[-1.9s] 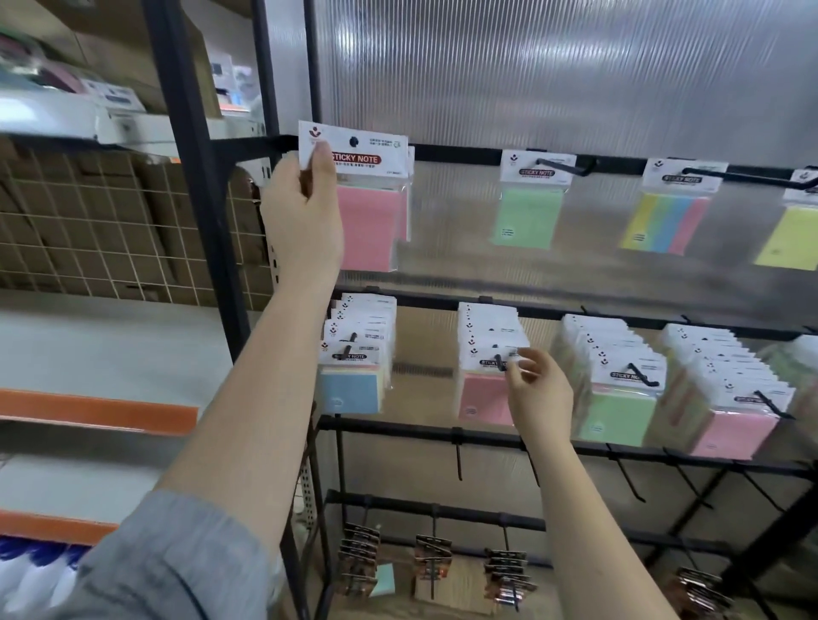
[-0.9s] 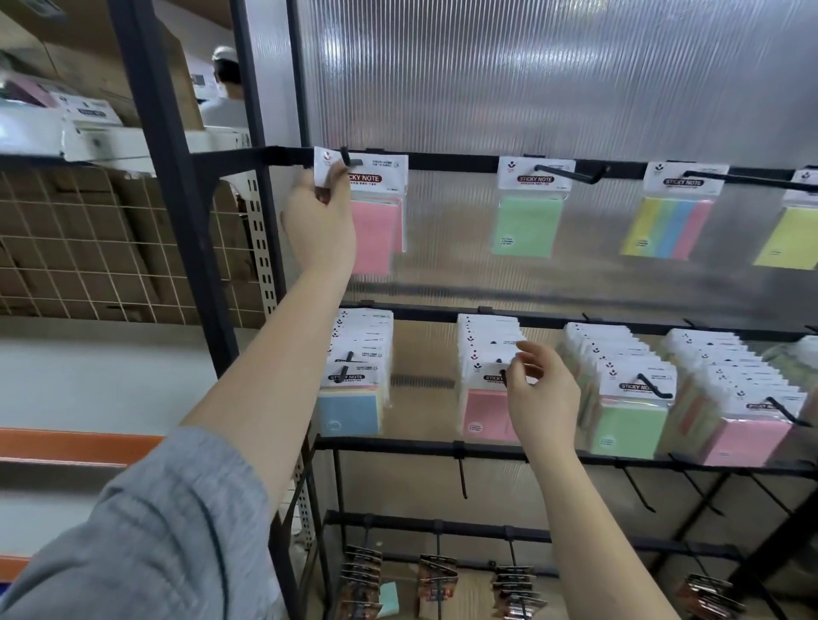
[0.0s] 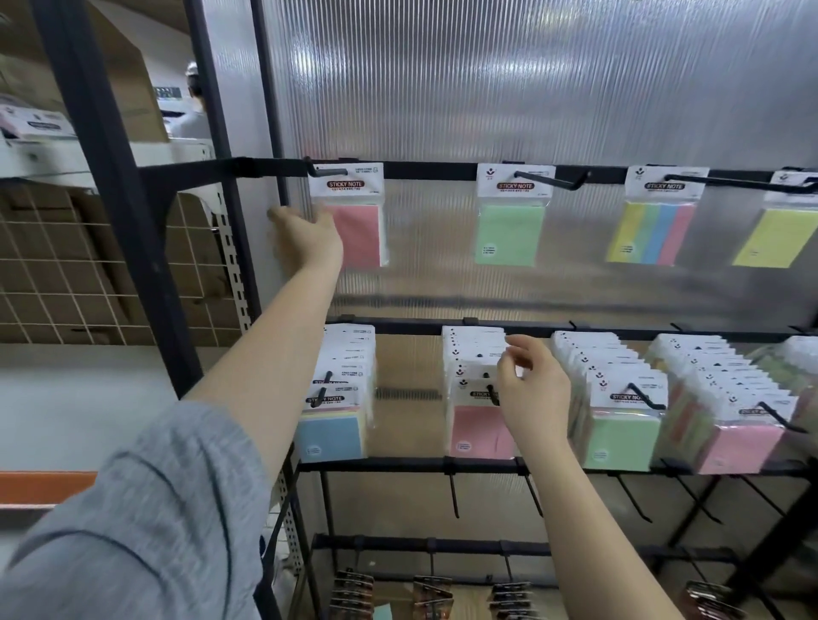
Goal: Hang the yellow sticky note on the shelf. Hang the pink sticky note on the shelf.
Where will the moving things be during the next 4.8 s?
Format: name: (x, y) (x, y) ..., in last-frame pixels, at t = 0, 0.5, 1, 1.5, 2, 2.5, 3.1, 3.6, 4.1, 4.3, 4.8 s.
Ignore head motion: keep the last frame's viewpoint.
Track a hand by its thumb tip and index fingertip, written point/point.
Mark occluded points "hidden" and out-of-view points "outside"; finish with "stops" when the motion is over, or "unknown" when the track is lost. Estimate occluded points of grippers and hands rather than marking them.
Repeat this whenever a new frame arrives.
pink sticky note pack: (483, 419) (487, 423) (480, 428) (496, 443) (497, 453) (478, 410) (345, 251) (321, 226) (337, 226) (342, 222) (342, 218)
blue sticky note pack: (330, 426) (330, 426) (330, 426) (332, 427) (345, 437) (299, 460) (236, 414) (223, 408) (221, 392) (225, 377) (233, 362)
left hand: (317, 202)/(297, 213) (298, 301)/(292, 311) (270, 397)/(272, 399) (301, 417)/(299, 412) (307, 403)/(325, 413) (251, 413)/(274, 432) (170, 378)/(206, 401) (156, 369)/(196, 395) (159, 349)/(196, 369) (164, 332)/(199, 356) (176, 317)/(207, 337)
right hand: (510, 355)/(506, 334) (527, 391)/(519, 376) (509, 405)/(520, 399) (528, 418)/(512, 454) (543, 414)/(531, 465) (503, 368)/(505, 425) (345, 195)/(351, 241) (327, 157)/(327, 201) (339, 165)/(340, 199) (347, 168)/(342, 192) (351, 171)/(378, 189)

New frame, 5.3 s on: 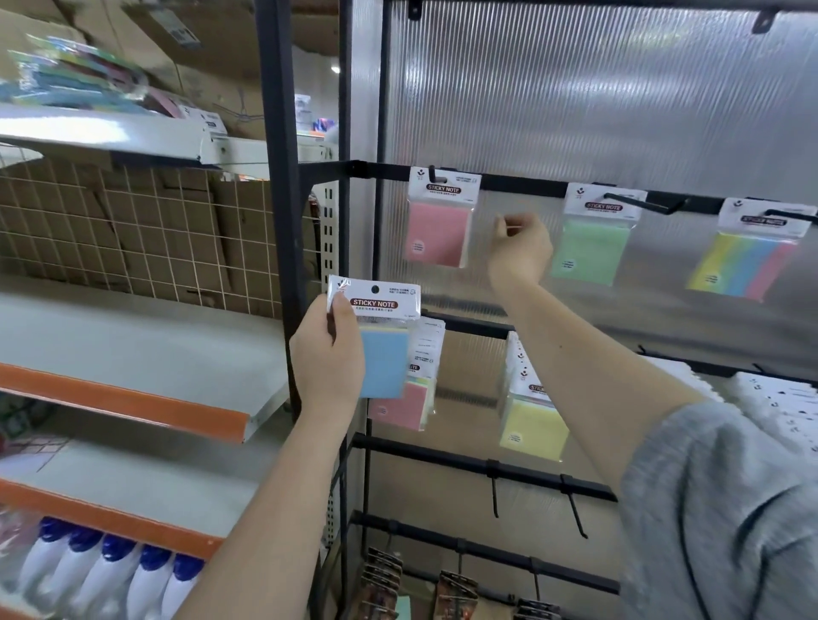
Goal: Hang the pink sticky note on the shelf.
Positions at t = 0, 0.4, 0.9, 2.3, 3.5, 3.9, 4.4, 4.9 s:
blue sticky note pack: (374, 340) (448, 392) (602, 375) outside outside outside outside outside
left hand: (343, 291)/(356, 317) (409, 323)/(424, 354) (554, 304)/(539, 359) outside outside outside outside outside
right hand: (504, 218)/(499, 222) (604, 287)/(586, 298) (703, 336)/(684, 351) outside outside outside outside outside

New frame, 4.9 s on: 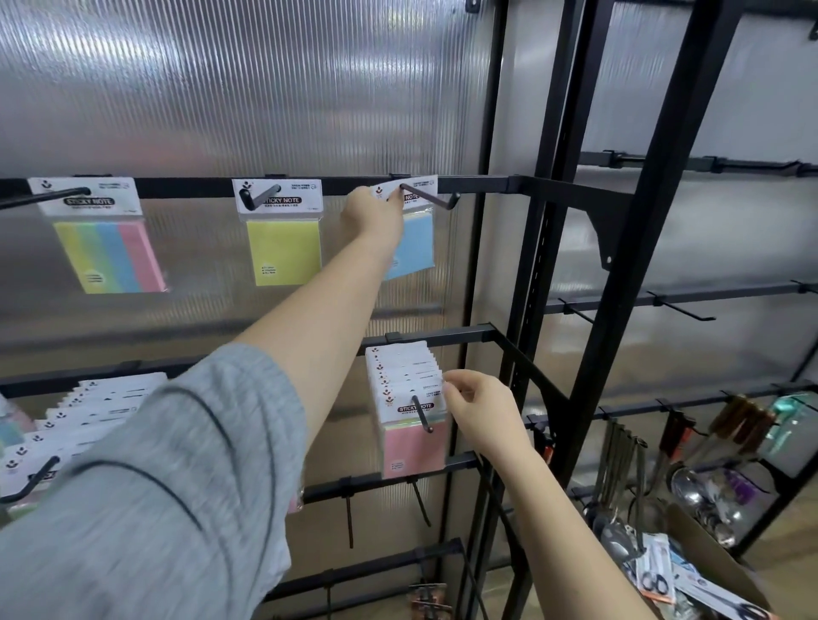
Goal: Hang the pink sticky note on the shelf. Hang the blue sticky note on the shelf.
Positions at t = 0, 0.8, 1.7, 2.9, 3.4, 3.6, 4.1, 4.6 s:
pink sticky note pack: (415, 437) (415, 437) (416, 480) (367, 459) (307, 433) (247, 442) outside outside
pink sticky note pack with strips: (235, 481) (235, 481) (235, 481) (231, 535) (121, 550) outside outside hidden
left hand: (398, 184)/(390, 205) (359, 277)/(362, 287) (215, 415)/(230, 406) (194, 491)/(206, 530) (68, 516)/(100, 553) outside outside outside
right hand: (448, 382)/(439, 372) (442, 410)/(445, 385) (458, 435)/(440, 470) (398, 415)/(380, 428) (324, 390)/(314, 414) (264, 391)/(248, 422) outside outside

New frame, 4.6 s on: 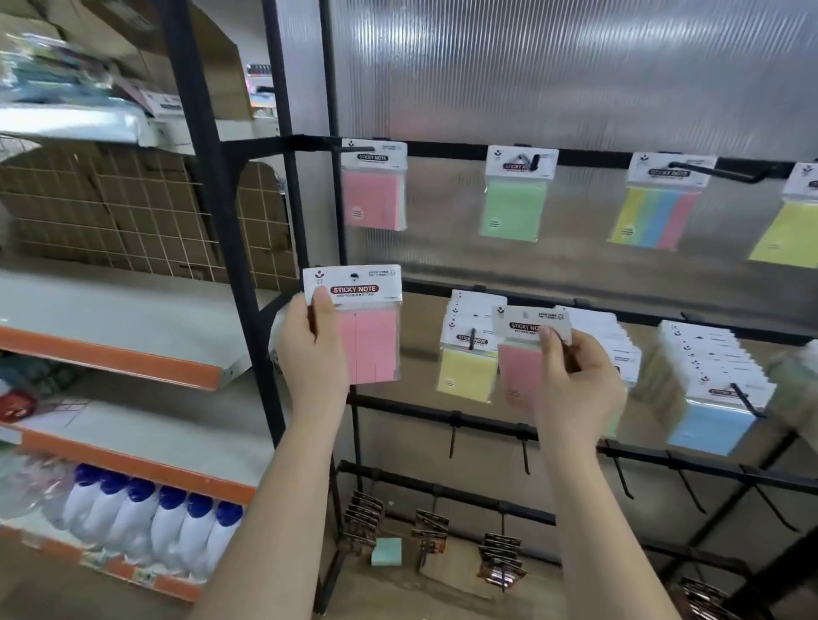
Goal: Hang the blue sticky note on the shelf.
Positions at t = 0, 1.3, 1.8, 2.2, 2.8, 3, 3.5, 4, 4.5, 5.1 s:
pink sticky note pack: (529, 360) (465, 298) (451, 296) (449, 294) (449, 282) (447, 275) (400, 217) (349, 188) (362, 200) (377, 193)
pink sticky note pack with strips: (358, 326) (319, 182) (306, 181) (307, 181) (353, 181) (352, 180) (332, 177) hidden hidden hidden
left hand: (318, 286)/(328, 293) (303, 136)/(317, 160) (297, 136)/(311, 166) (309, 141)/(316, 175) (358, 154)/(351, 171) (357, 155)/(345, 165) (309, 278)/(322, 278) (309, 328)/(315, 326) (314, 334)/(325, 328) (328, 332)/(329, 324)
right hand: (550, 327)/(542, 341) (477, 262)/(471, 279) (462, 261)/(453, 269) (457, 258)/(450, 268) (457, 246)/(447, 259) (453, 238)/(447, 249) (396, 179)/(397, 178) (345, 133)/(343, 153) (359, 151)/(364, 174) (383, 150)/(393, 165)

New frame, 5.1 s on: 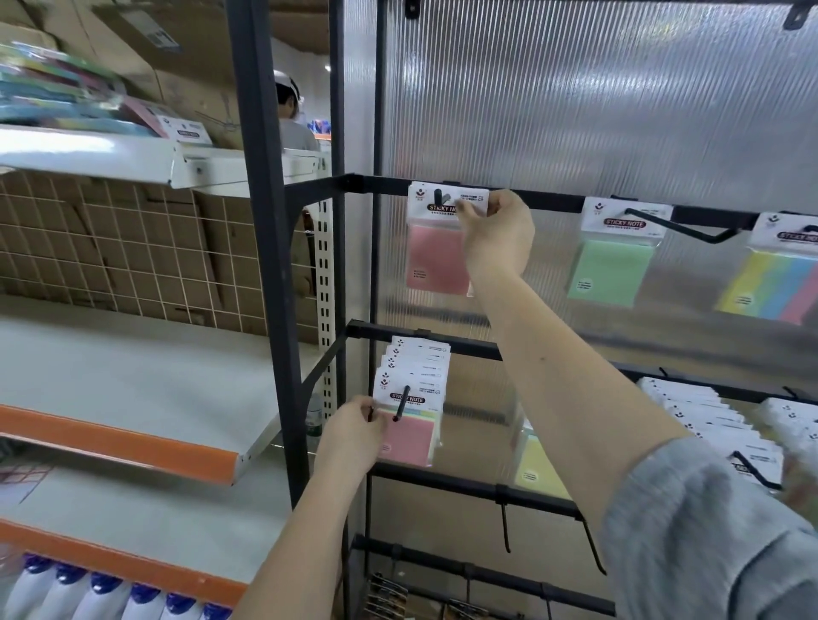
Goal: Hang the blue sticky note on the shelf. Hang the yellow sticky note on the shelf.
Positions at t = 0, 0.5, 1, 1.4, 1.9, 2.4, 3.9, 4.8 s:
pink sticky note pack: (405, 430) (415, 430) (400, 457) (414, 477) (421, 467) (412, 462) (727, 495) outside
yellow sticky note pack: (542, 460) (542, 460) (542, 460) (542, 460) (557, 462) (545, 464) outside outside
left hand: (378, 409)/(374, 396) (388, 417)/(388, 415) (369, 406)/(387, 422) (367, 434)/(381, 456) (369, 416)/(386, 439) (366, 409)/(379, 431) (696, 412)/(685, 450) outside
right hand: (463, 196)/(476, 214) (492, 237)/(500, 238) (590, 367)/(580, 365) (632, 442)/(626, 425) (587, 450)/(578, 446) (571, 446)/(564, 468) outside outside

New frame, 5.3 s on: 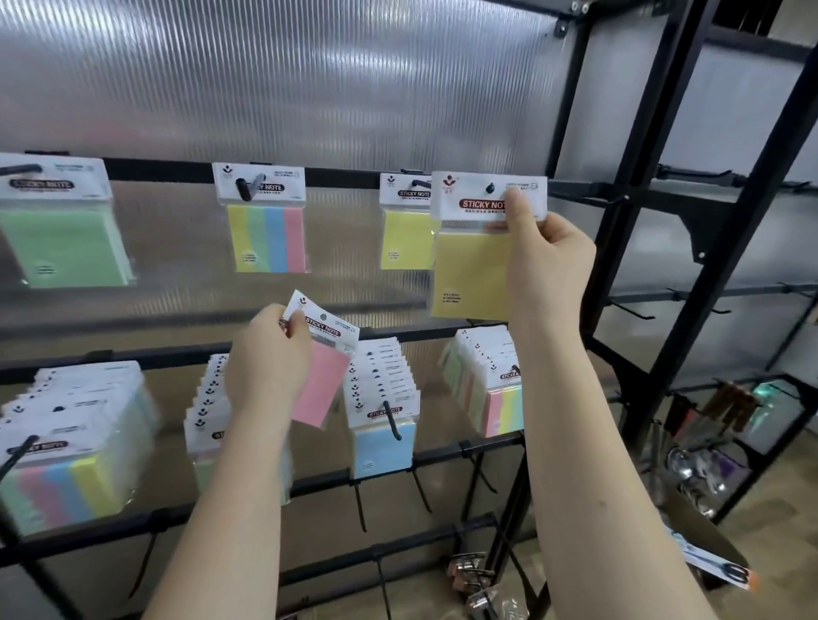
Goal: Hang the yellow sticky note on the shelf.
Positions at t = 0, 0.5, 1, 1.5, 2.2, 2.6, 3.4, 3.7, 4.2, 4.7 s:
pink sticky note pack: (313, 362) (312, 361) (300, 363) (315, 389) outside outside outside outside outside outside
yellow sticky note pack: (482, 248) (436, 240) (411, 225) (406, 236) stops
left hand: (288, 310)/(283, 344) (281, 311)/(281, 342) (268, 312)/(267, 346) (272, 340)/(276, 383) outside outside outside outside outside outside
right hand: (511, 187)/(491, 231) (460, 198)/(447, 236) (428, 191)/(436, 198) (442, 226)/(447, 227) (281, 378)/(267, 403) (153, 452)/(168, 427) (46, 375)/(51, 364) (43, 381)/(52, 368) (29, 412)/(34, 396) (51, 409)/(60, 389)

